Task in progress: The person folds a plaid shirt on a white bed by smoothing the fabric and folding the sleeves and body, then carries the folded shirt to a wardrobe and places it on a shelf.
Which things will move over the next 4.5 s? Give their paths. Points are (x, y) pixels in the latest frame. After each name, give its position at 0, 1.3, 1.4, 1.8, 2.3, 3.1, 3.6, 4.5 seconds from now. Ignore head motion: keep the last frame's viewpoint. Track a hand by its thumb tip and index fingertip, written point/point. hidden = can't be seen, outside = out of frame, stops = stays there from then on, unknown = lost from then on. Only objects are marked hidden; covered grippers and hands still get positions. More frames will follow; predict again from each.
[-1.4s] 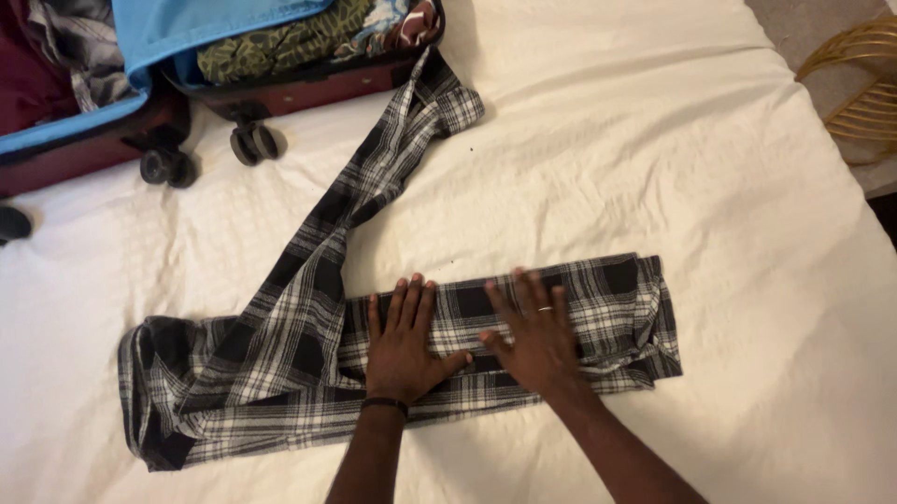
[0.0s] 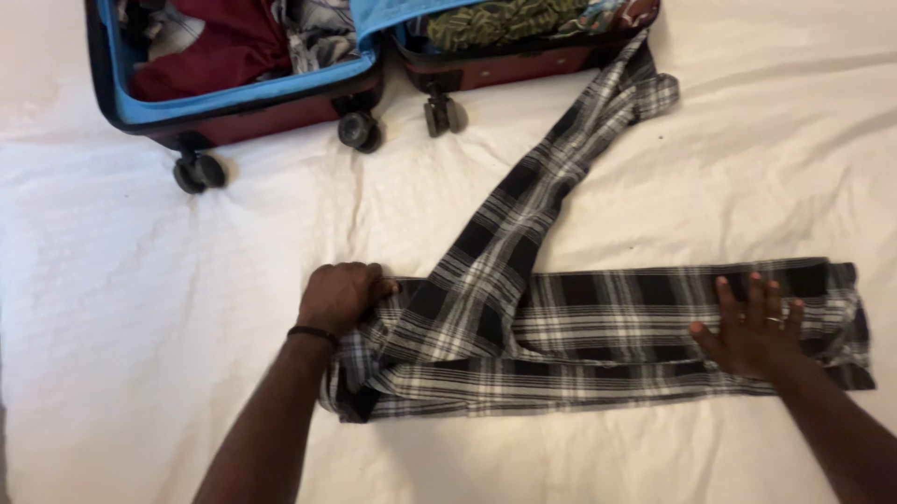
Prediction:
black and white plaid shirt: (589, 336) (624, 343) (624, 339) (625, 333) (606, 326) (627, 304) (668, 303) (654, 329)
left hand: (392, 283)/(371, 288) (591, 315)/(559, 297) (582, 323)/(560, 315) (582, 334)/(565, 342) (568, 330)/(550, 334) (559, 315)/(542, 323) (574, 356)/(560, 356) (628, 354)/(617, 348)
right hand: (692, 325)/(723, 272) (734, 338)/(761, 290) (742, 336)/(768, 288) (769, 324)/(792, 283) (718, 90)/(721, 35) (721, 58)/(707, 33) outside (871, 316)/(883, 279)

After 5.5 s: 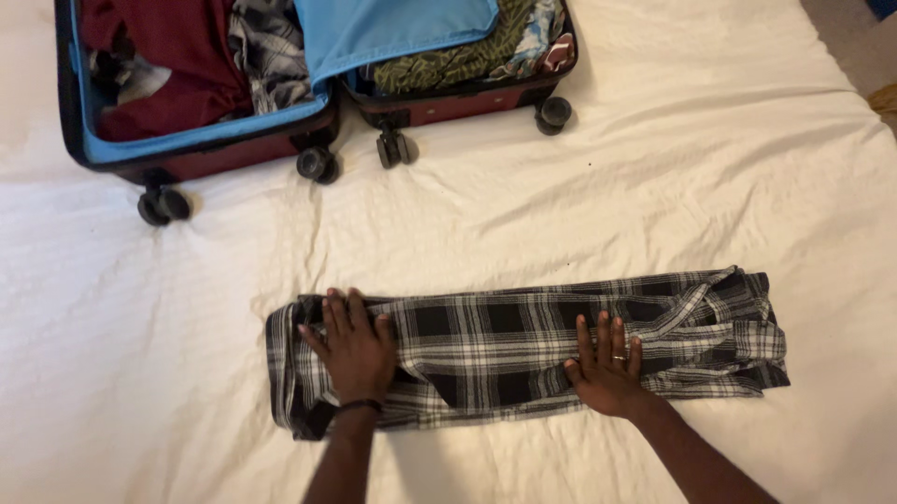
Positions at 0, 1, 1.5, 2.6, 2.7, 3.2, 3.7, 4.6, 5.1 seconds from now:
black and white plaid shirt: (521, 350) (536, 344) (544, 336) (540, 339) (538, 339) (545, 332) (536, 330) (540, 334) (529, 339)
left hand: (382, 314)/(355, 288) (478, 334)/(456, 305) (654, 286)/(659, 281) (705, 318)/(698, 291) (711, 329)/(698, 285) (728, 314)/(742, 264) (726, 314)/(739, 290) (583, 310)/(547, 284) (577, 325)/(554, 285)
right hand: (566, 362)/(581, 318) (730, 284)/(706, 249) (747, 280)/(736, 245) (731, 303)/(731, 291) (730, 309)/(726, 292) (735, 321)/(757, 275) (735, 314)/(739, 306) (729, 299)/(718, 280) (695, 321)/(714, 281)

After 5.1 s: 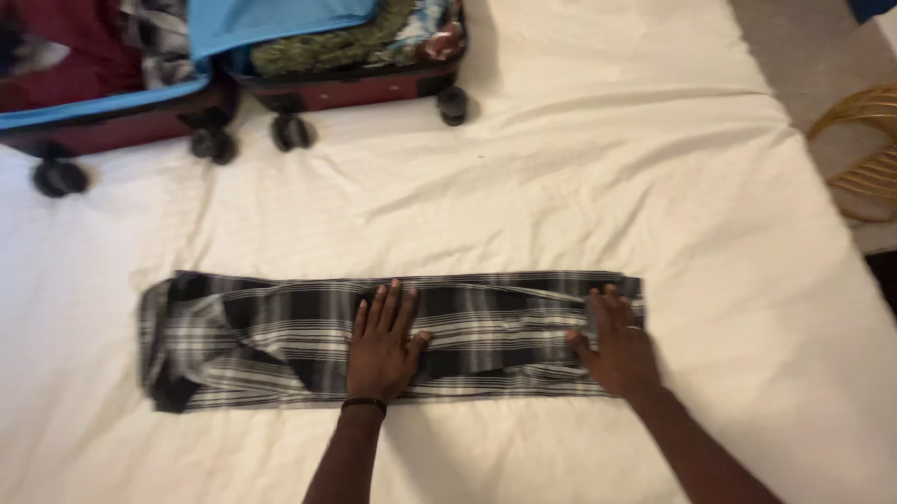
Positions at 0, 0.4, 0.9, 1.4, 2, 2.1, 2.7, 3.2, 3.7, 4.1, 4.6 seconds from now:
black and white plaid shirt: (395, 340) (377, 344) (388, 338) (389, 341) (390, 346) (377, 349) (300, 346) (293, 348) (278, 348) (282, 345) (298, 343)
left hand: (428, 328)/(412, 286) (220, 328)/(215, 288) (169, 294)/(162, 274) (145, 320)/(140, 329) (439, 307)/(435, 284) (494, 314)/(497, 295) (331, 303)/(376, 303) (354, 337)/(351, 332) (310, 327)/(285, 301) (401, 342)/(407, 303) (394, 332)/(375, 295)
right hand: (569, 331)/(596, 292) (569, 359)/(552, 331) (571, 334)/(606, 294) (592, 313)/(628, 293) (583, 332)/(602, 334) (574, 335)/(594, 325) (393, 356)/(391, 319) (402, 374)/(409, 329) (388, 353)/(390, 311) (381, 377)/(400, 308) (406, 351)/(410, 311)

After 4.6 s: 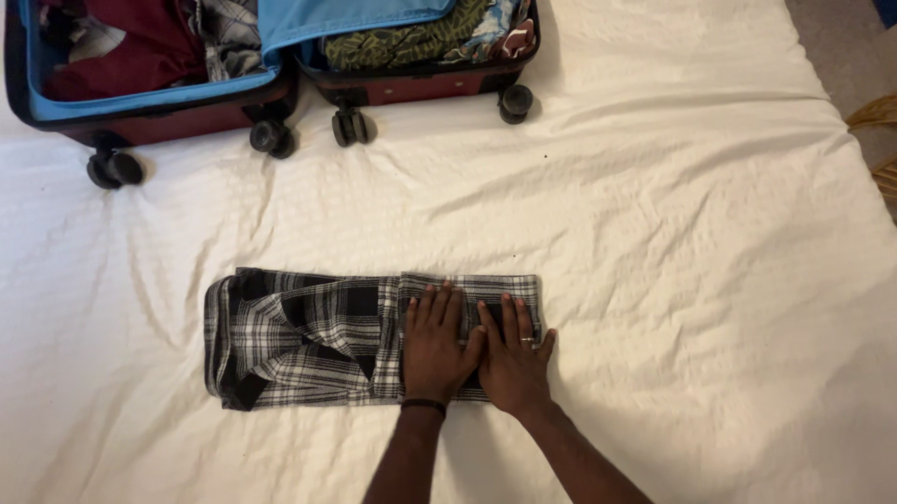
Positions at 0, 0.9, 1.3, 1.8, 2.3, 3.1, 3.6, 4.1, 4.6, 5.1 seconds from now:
black and white plaid shirt: (376, 337) (367, 344) (363, 346) (364, 342) (365, 346) (566, 366) (504, 371) (465, 364) (463, 363) (466, 371)
left hand: (478, 328)/(456, 290) (440, 332)/(423, 293) (426, 338)/(406, 295) (483, 357)/(478, 314) (386, 364)/(365, 304) (602, 387)/(579, 320) (452, 324)/(482, 327) (434, 342)/(417, 321) (454, 359)/(445, 320) (476, 382)/(448, 320)
right hand: (481, 347)/(484, 306) (459, 359)/(480, 285) (508, 407)/(536, 358) (508, 332)/(508, 326) (501, 338)/(503, 337) (722, 358)/(715, 351) (471, 408)/(483, 348) (474, 355)/(487, 311) (458, 373)/(492, 312) (472, 382)/(493, 312)

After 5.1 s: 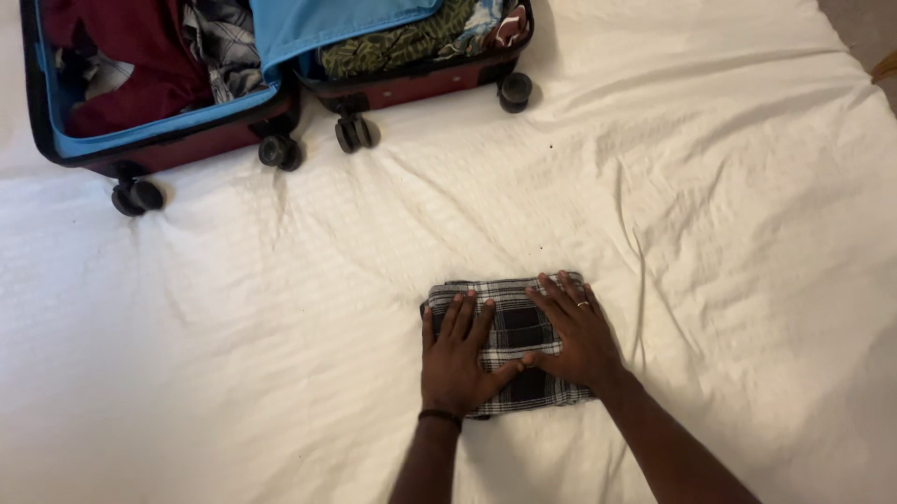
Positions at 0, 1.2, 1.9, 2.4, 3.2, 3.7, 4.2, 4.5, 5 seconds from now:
black and white plaid shirt: (510, 344) (514, 334) (518, 239) outside hidden hidden hidden hidden hidden
left hand: (522, 355)/(487, 295) (518, 341)/(488, 295) (464, 237)/(477, 224) outside unknown
right hand: (518, 356)/(531, 284) (575, 301)/(594, 274) (531, 268)/(548, 199) unknown

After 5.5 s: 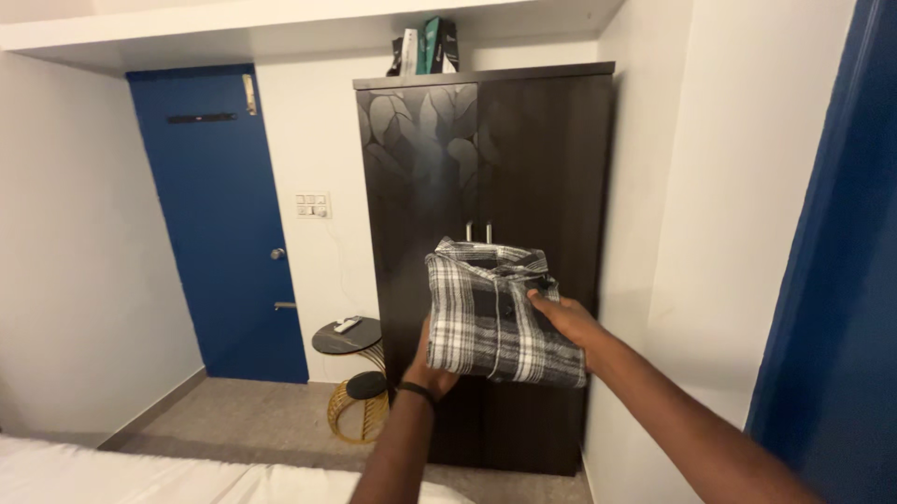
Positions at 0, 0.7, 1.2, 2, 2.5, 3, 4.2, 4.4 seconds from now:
black and white plaid shirt: (499, 315) (509, 264) (497, 237) (480, 219) (460, 226) (442, 231) (480, 258) (490, 264)
dark brown wardrobe door: (540, 252) (540, 252) (540, 252) (540, 252) (540, 252) (556, 207) (581, 218) (596, 220)
left hand: (442, 301)/(462, 293) (478, 242)/(491, 256) (472, 219)/(481, 228) (463, 205)/(470, 213) (442, 214)/(445, 216) (425, 221)/(427, 224) (464, 246)/(467, 249) (475, 250)/(476, 253)
right hand: (528, 290)/(526, 311) (532, 240)/(528, 249) (517, 216)/(512, 225) (497, 200)/(497, 210) (502, 209)/(502, 210) (489, 219)/(498, 220) (573, 244)/(573, 248) (596, 249)/(601, 247)

